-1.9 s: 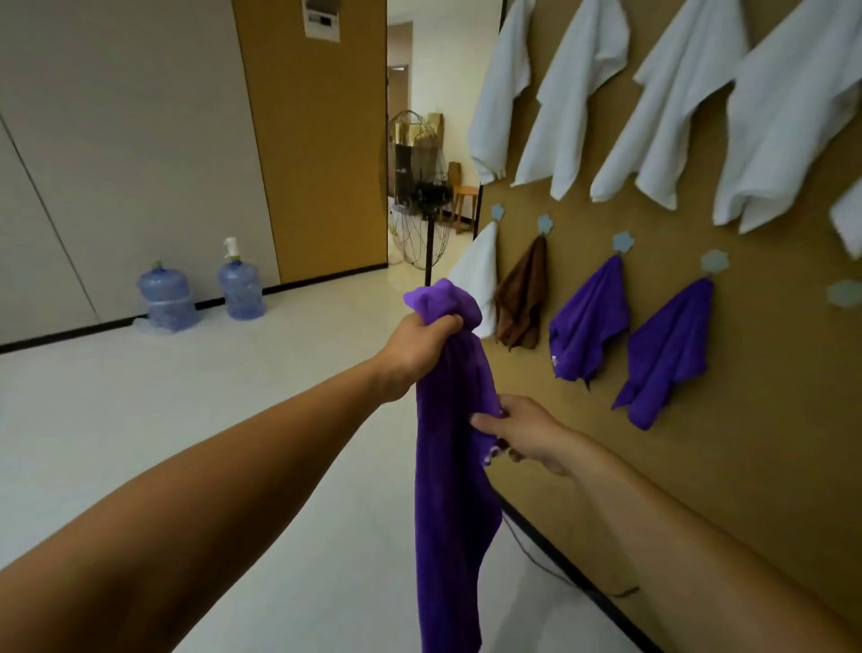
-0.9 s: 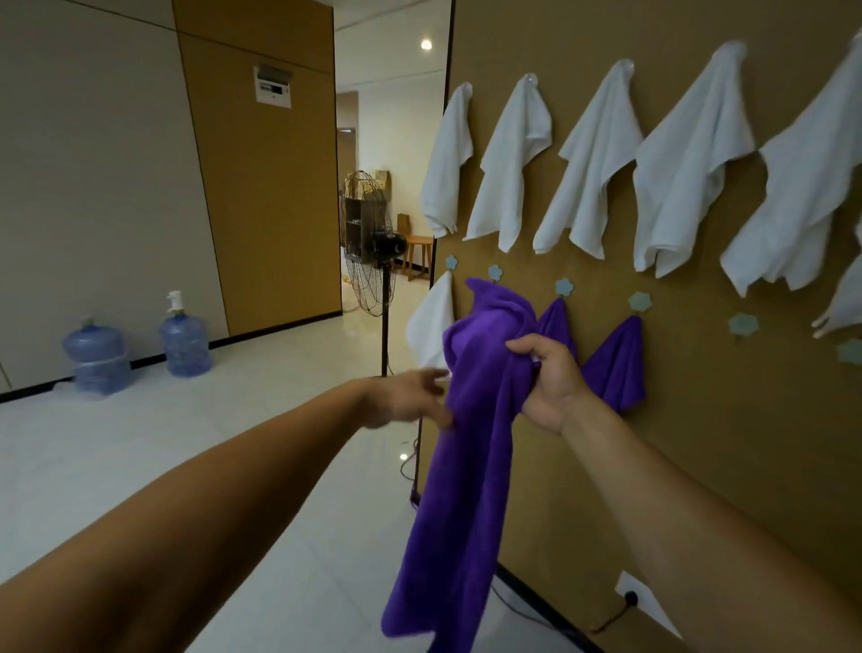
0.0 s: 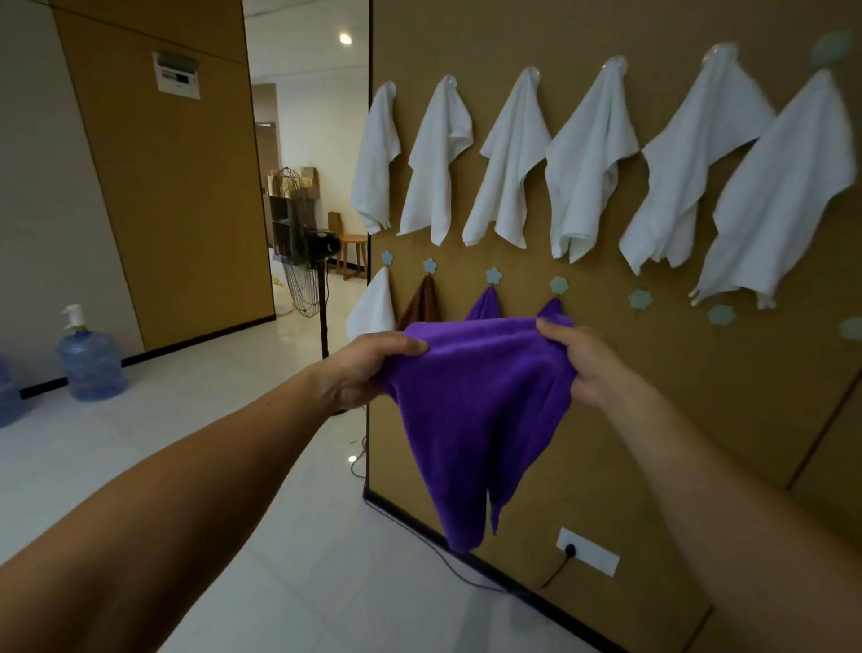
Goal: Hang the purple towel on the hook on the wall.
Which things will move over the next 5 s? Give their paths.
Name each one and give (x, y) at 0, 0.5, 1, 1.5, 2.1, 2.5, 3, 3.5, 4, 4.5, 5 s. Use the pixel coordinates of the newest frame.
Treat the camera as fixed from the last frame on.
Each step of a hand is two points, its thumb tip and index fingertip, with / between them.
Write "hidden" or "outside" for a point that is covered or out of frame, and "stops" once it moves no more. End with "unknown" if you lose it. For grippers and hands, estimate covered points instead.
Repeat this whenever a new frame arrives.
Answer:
purple towel: (478, 404) (491, 540) (650, 586) (763, 563) (829, 526) (822, 528) (751, 459) (775, 453) outside outside outside
left hand: (427, 351)/(430, 346) (415, 448)/(421, 463) (496, 521)/(503, 530) (625, 407)/(629, 413) (632, 362)/(642, 363) (659, 387)/(671, 376) (647, 389)/(644, 380) (685, 358)/(675, 363) (802, 267)/(798, 269) outside outside
right hand: (530, 326)/(526, 330) (616, 407)/(613, 412) (778, 438)/(761, 461) outside outside outside outside outside outside outside outside

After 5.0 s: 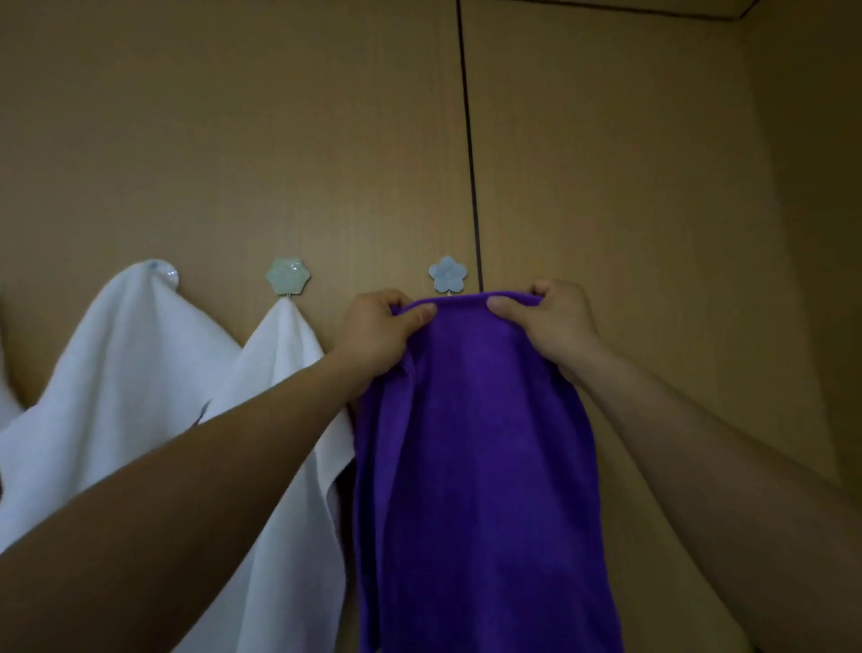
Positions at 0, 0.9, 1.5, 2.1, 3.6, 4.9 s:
purple towel: (478, 478) (459, 454) (462, 471) (486, 496) (414, 605) (414, 605)
left hand: (430, 305)/(420, 324) (428, 332)/(397, 300) (454, 354)/(452, 344) (458, 443)/(448, 437) unknown
right hand: (488, 302)/(508, 314) (480, 316)/(463, 292) (460, 367)/(465, 337) (473, 417)/(474, 403) unknown

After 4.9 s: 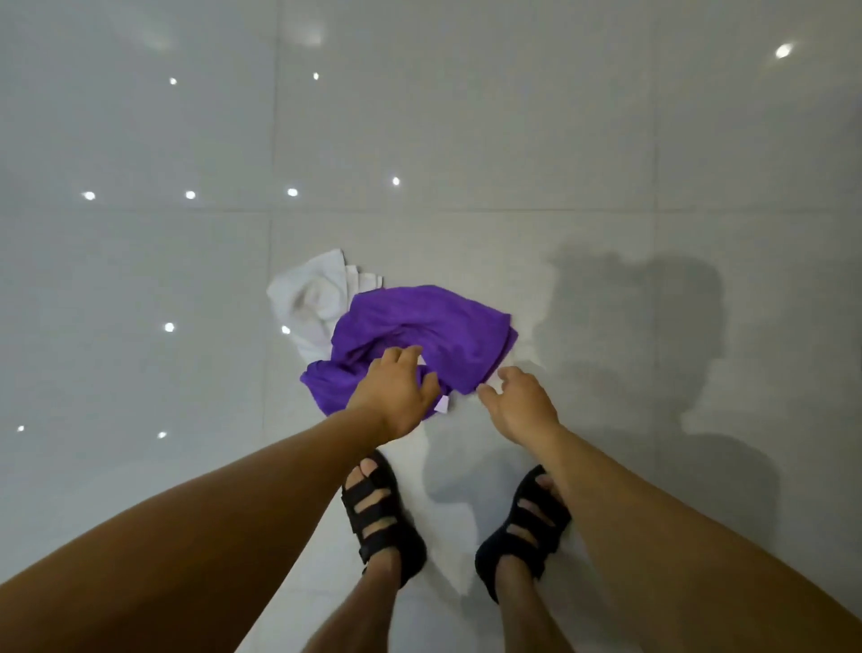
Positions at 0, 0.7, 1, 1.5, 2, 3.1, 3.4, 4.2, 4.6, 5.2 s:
purple towel: (428, 330) (424, 304) outside hidden hidden hidden hidden hidden hidden hidden
left hand: (433, 370)/(416, 344) (446, 364)/(425, 299) (663, 227)/outside unknown
right hand: (481, 385)/(499, 377) (476, 313)/(492, 326) unknown

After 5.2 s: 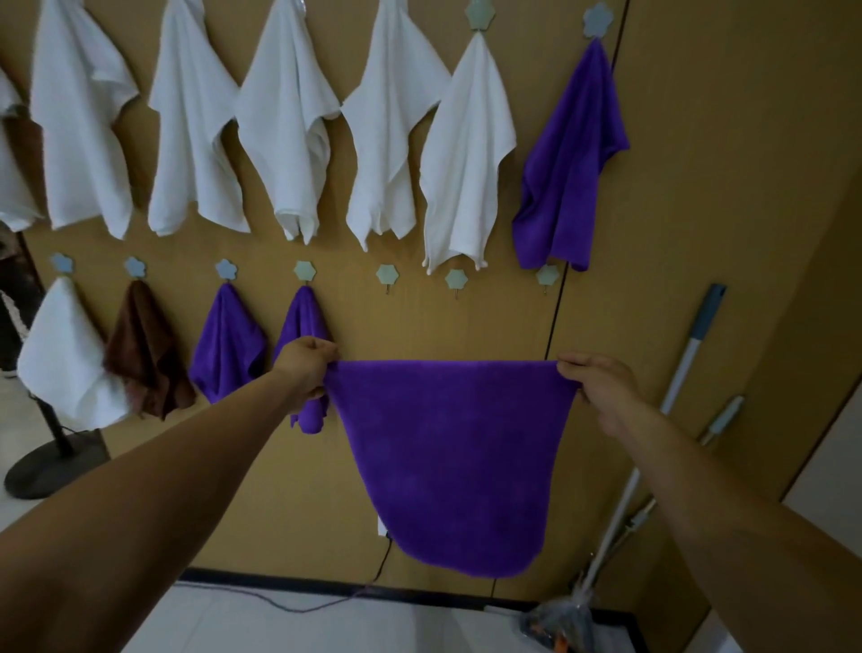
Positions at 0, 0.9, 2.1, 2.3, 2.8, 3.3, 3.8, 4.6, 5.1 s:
purple towel: (455, 458) (455, 421) (539, 351) (498, 353) (387, 331) (388, 356) (389, 355) (392, 366) (385, 357)
left hand: (330, 350)/(339, 349) (386, 334)/(366, 341) (521, 301)/(522, 311) (474, 309)/(474, 317) (367, 279)/(363, 286) (380, 320)/(377, 329) (385, 313)/(384, 297) (380, 357)/(377, 344) (354, 418)/(331, 398)
right hand: (557, 368)/(555, 356) (567, 351)/(577, 355) (556, 307)/(557, 310) (511, 312)/(512, 314) (405, 281)/(407, 287) (393, 301)/(405, 303) (390, 324)/(396, 305) (387, 365)/(394, 353) (389, 409)/(397, 381)

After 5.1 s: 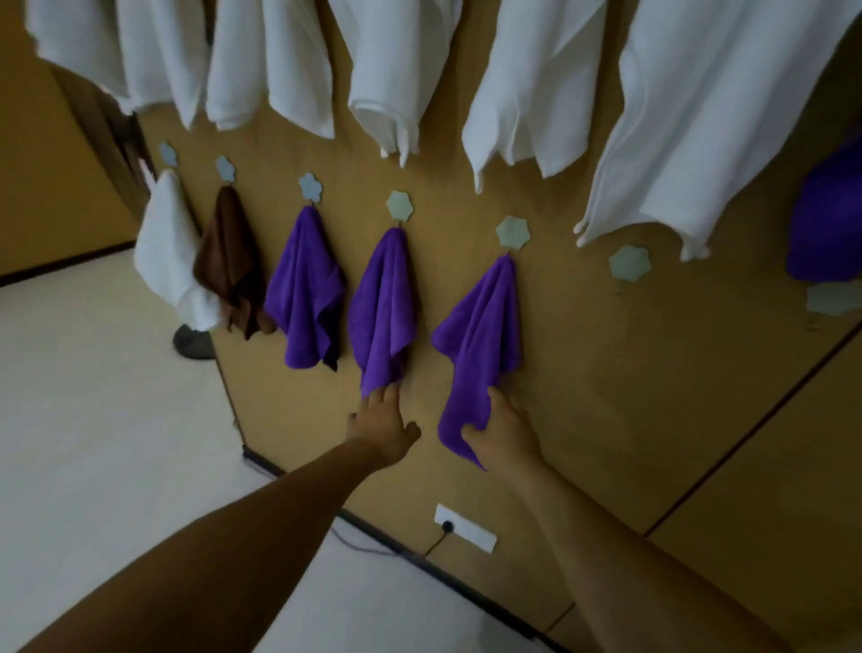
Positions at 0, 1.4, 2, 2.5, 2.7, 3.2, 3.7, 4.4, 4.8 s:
left hand: (416, 423)/(396, 383) outside outside outside outside outside outside outside outside
right hand: (464, 428)/(489, 387) outside outside outside outside outside outside outside outside

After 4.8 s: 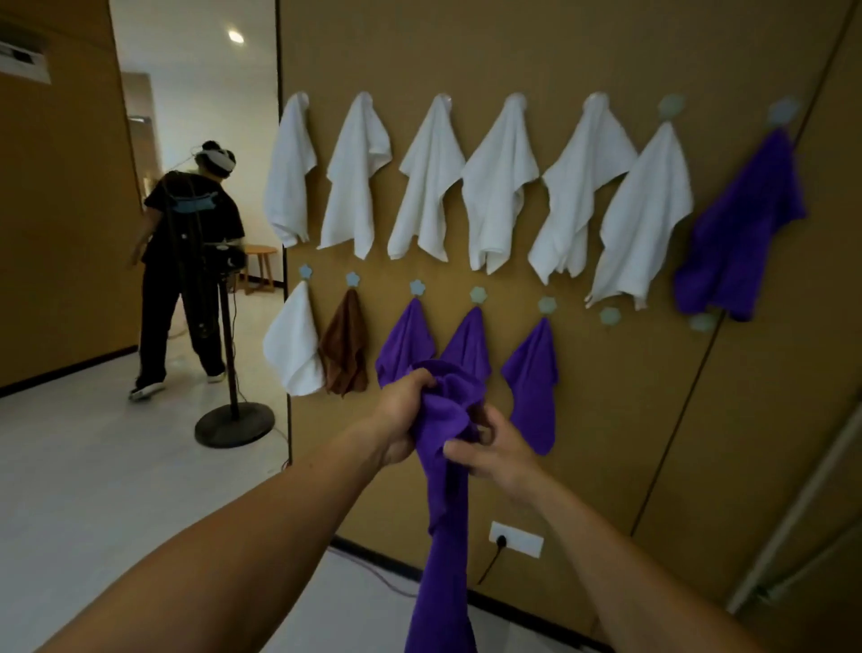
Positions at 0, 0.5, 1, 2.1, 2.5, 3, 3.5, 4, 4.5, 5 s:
purple towel: (444, 485) (546, 448) (558, 489) (542, 503) (576, 523) (592, 480) (631, 471) (611, 451) (616, 395) (616, 385)
left hand: (442, 385)/(452, 387) (560, 479)/(550, 450) (556, 413)/(563, 406) (531, 392)/(529, 394) (492, 413)/(486, 411) (486, 372)/(469, 376) (511, 383)/(512, 365) (520, 380)/(518, 379) (552, 337)/(557, 334) (599, 331)/(597, 342)
right hand: (441, 453)/(451, 415) (562, 345)/(552, 335) (548, 427)/(553, 429) (547, 430)/(548, 418) (629, 421)/(625, 423) (710, 399)/(704, 407) (736, 422)/(729, 393) (692, 401)/(704, 405) (661, 363)/(659, 355) (635, 339)/(638, 345)

